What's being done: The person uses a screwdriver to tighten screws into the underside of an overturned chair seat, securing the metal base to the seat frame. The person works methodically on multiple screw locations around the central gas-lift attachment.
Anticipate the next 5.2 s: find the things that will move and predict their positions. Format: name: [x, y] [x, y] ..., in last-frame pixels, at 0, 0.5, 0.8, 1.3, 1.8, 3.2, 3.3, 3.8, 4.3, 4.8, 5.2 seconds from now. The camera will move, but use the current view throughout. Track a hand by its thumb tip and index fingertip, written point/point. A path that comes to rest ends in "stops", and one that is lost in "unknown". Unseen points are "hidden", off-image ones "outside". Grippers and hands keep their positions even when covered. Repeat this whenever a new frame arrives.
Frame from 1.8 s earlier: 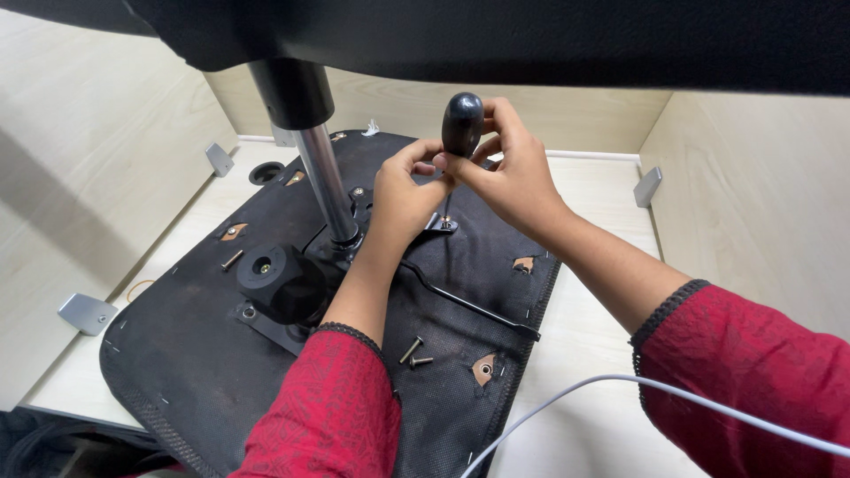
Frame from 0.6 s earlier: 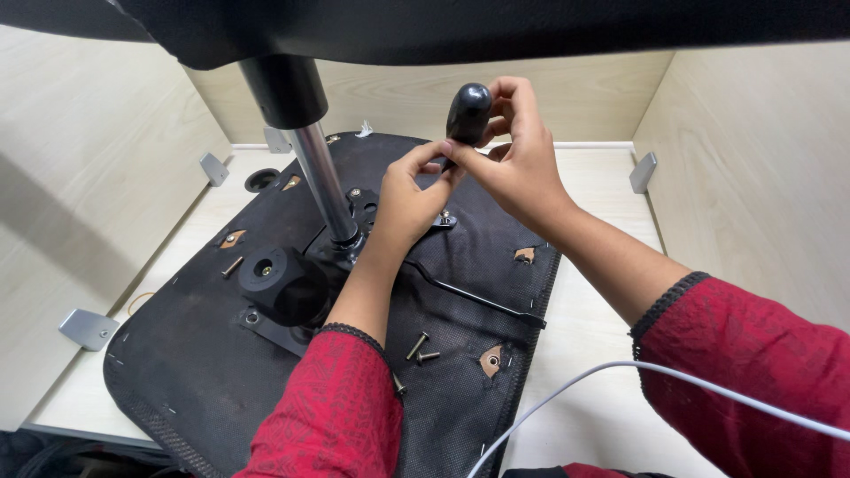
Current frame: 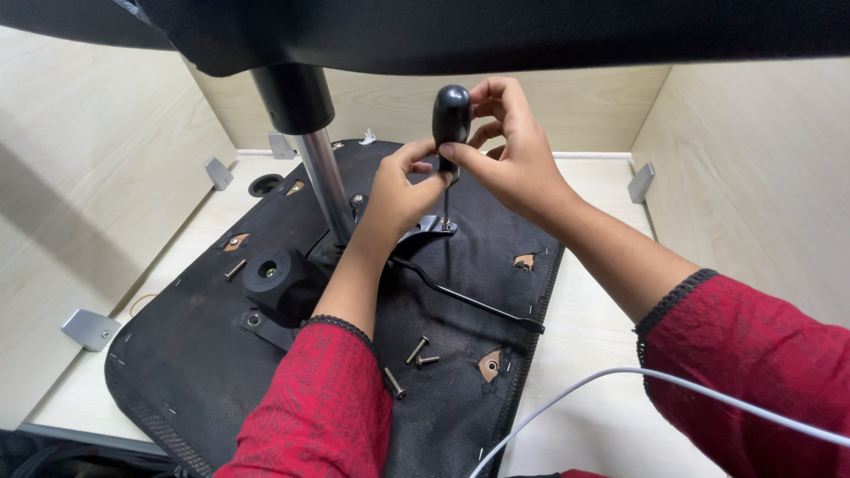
black-handled screwdriver: [450, 138] [457, 142] [459, 138] [486, 130] [508, 126] [560, 142] [557, 149] [523, 161] [490, 149] [431, 171] [368, 191]
metal screw: [446, 223] [446, 223] [446, 223] [447, 218] [445, 206] [473, 274] stops
left hand: [455, 167]/[457, 137] [464, 174]/[458, 142] [430, 192]/[438, 155] [449, 219]/[448, 206] [445, 201]/[436, 205] [465, 265]/[466, 261] [457, 243]/[455, 241] [382, 250]/[378, 250] [349, 204]/[306, 180] [350, 203]/[347, 179] [313, 216]/[334, 184]
right hand: [447, 154]/[468, 100] [444, 150]/[461, 103] [457, 141]/[470, 97] [486, 126]/[498, 92] [527, 99]/[527, 95] [595, 114]/[615, 107] [595, 121]/[610, 115] [564, 129]/[565, 130] [494, 135]/[517, 105] [412, 180]/[437, 139] [336, 198]/[357, 155]

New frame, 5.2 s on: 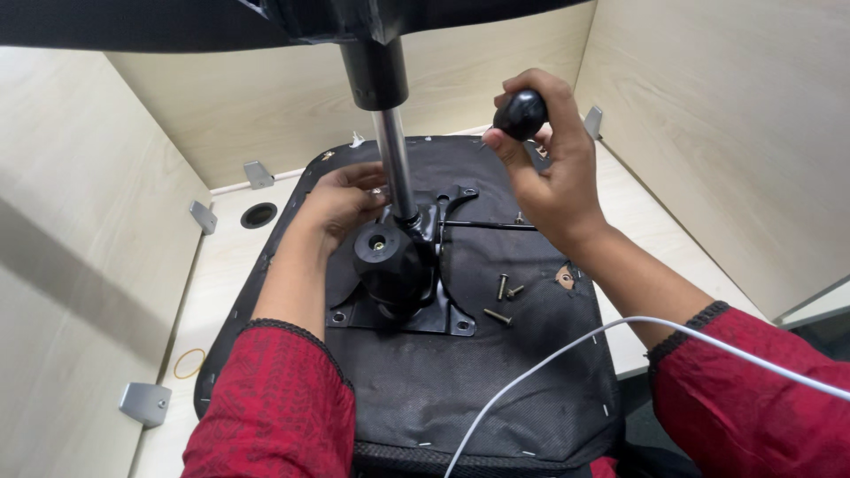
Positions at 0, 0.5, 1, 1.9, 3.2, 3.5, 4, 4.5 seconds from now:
black-handled screwdriver: [515, 119] [393, 228] [244, 322] [286, 206] [344, 140] [346, 141] [341, 132] [354, 125]
left hand: [379, 200]/[386, 169] [333, 247]/[337, 229] [328, 259]/[323, 215] [333, 231]/[331, 207] [333, 236]/[343, 224] [335, 234]/[345, 224] [332, 231]/[342, 223] [333, 223]/[342, 216]
right hand: [482, 136]/[506, 91] [364, 247]/[366, 199] [253, 361]/[191, 365] [289, 226]/[262, 183] [336, 144]/[346, 110] [342, 143]/[348, 112] [321, 123]/[348, 103] [337, 111]/[356, 99]

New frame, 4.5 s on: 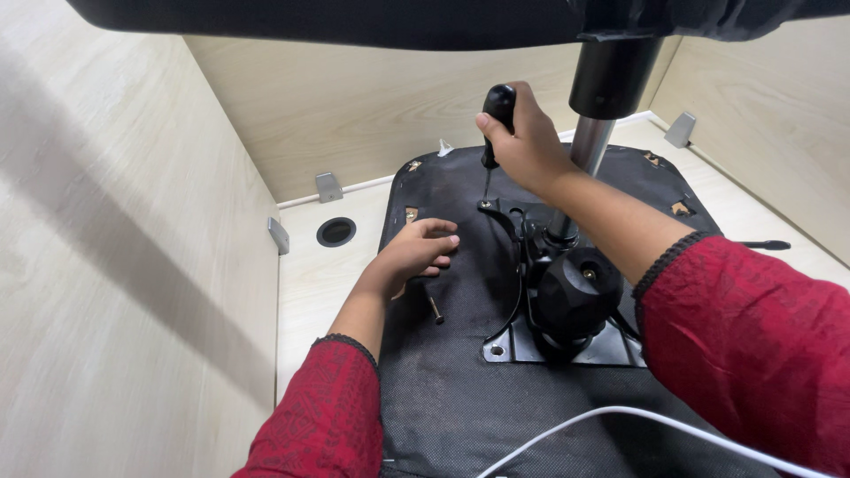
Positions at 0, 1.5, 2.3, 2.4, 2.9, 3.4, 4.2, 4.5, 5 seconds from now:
black-handled screwdriver: [495, 131] [490, 131] [488, 121] [486, 121] [489, 122] [482, 134] [481, 127] stops
left hand: [455, 241]/[454, 232] [478, 156]/[472, 131] [480, 129]/[477, 96] [479, 128]/[471, 101] [474, 142]/[473, 115] [482, 152]/[479, 136] [484, 148]/[481, 134] [485, 151]/[479, 132] [476, 144]/[470, 136]
right hand: [481, 116]/[495, 102] [469, 123]/[500, 101] [481, 112]/[503, 73] [479, 106]/[496, 67] [487, 100]/[502, 67] [462, 133]/[500, 87] [473, 123]/[493, 85] [467, 136]/[486, 80] [466, 123]/[484, 73]

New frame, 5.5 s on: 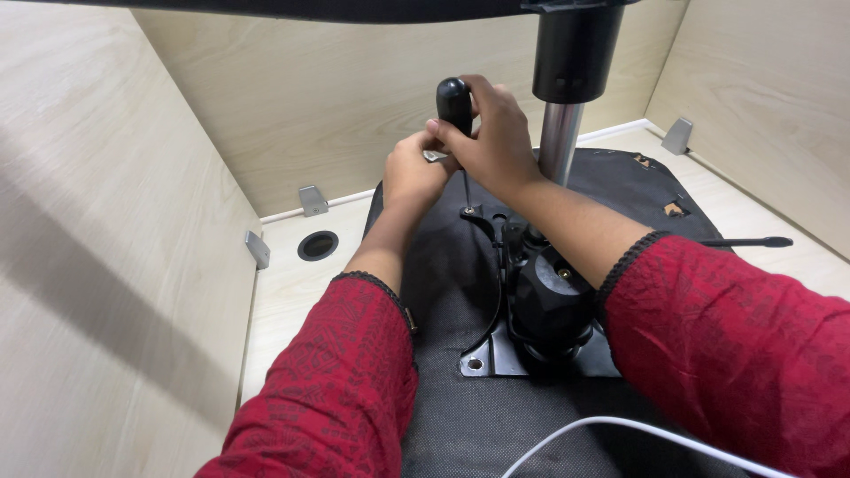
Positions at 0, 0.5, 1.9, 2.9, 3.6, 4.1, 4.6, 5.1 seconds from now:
black-handled screwdriver: [457, 127] [452, 124] [463, 121] [471, 118] [469, 115] [463, 116] [470, 120] [467, 123]
left hand: [456, 160]/[445, 149] [437, 152]/[438, 133] [475, 158]/[449, 119] [467, 150]/[459, 131] [479, 157]/[474, 135] [474, 160]/[466, 139] [470, 163]/[460, 145] [465, 163]/[455, 149]
right hand: [431, 123]/[457, 81] [427, 134]/[460, 84] [442, 125]/[483, 89] [450, 113]/[483, 70] [449, 117]/[484, 71] [448, 121]/[476, 73] [442, 116]/[480, 72] [440, 131]/[476, 78]

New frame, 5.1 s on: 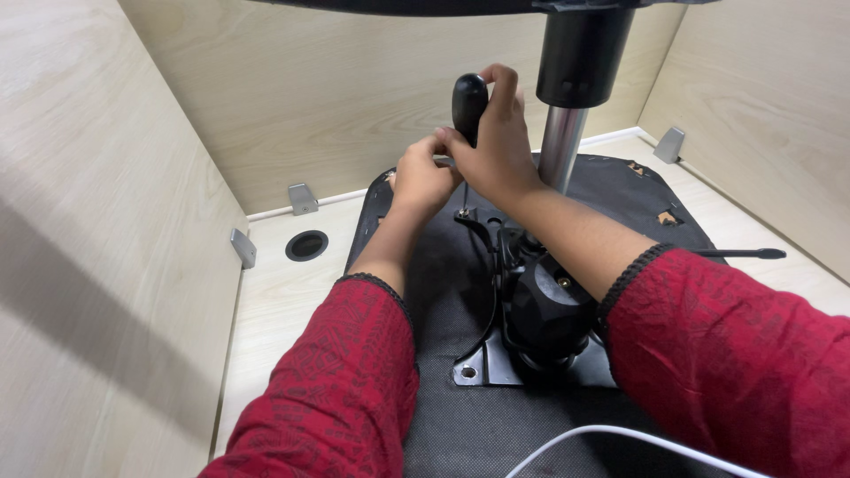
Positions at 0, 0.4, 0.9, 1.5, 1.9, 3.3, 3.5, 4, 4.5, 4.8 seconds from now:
left hand: [465, 167]/[455, 152] [461, 160]/[455, 138] [460, 164]/[457, 139] [459, 157]/[451, 145] [462, 156]/[472, 132] [475, 162]/[459, 131] [476, 145]/[472, 119] [472, 144]/[468, 110] [475, 145]/[470, 117] [456, 156]/[450, 134]
right hand: [442, 133]/[481, 81] [454, 125]/[483, 81] [450, 115]/[480, 79] [442, 128]/[480, 70] [458, 119]/[488, 70] [440, 117]/[478, 75] [453, 108]/[488, 72] [451, 103]/[489, 67] [446, 106]/[488, 71] [437, 118]/[476, 67]

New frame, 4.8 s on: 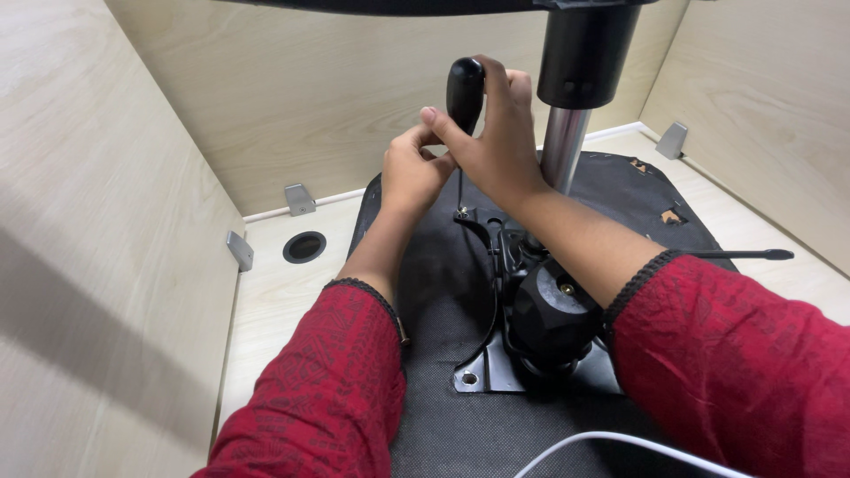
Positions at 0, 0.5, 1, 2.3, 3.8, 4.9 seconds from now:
black-handled screwdriver: [464, 114] [464, 115] [459, 110] [468, 116] [478, 100] [449, 122]
metal screw: [461, 211] [461, 211] [461, 211] [461, 211] [461, 211] [440, 235]
left hand: [453, 156]/[447, 134] [461, 151]/[452, 136] [460, 140]/[456, 114] [461, 162]/[455, 146] [452, 202]/[450, 172] [443, 232]/[440, 227]
right hand: [433, 117]/[473, 65] [431, 115]/[468, 69] [447, 110]/[475, 64] [442, 113]/[479, 73] [452, 110]/[484, 67] [422, 146]/[442, 93]

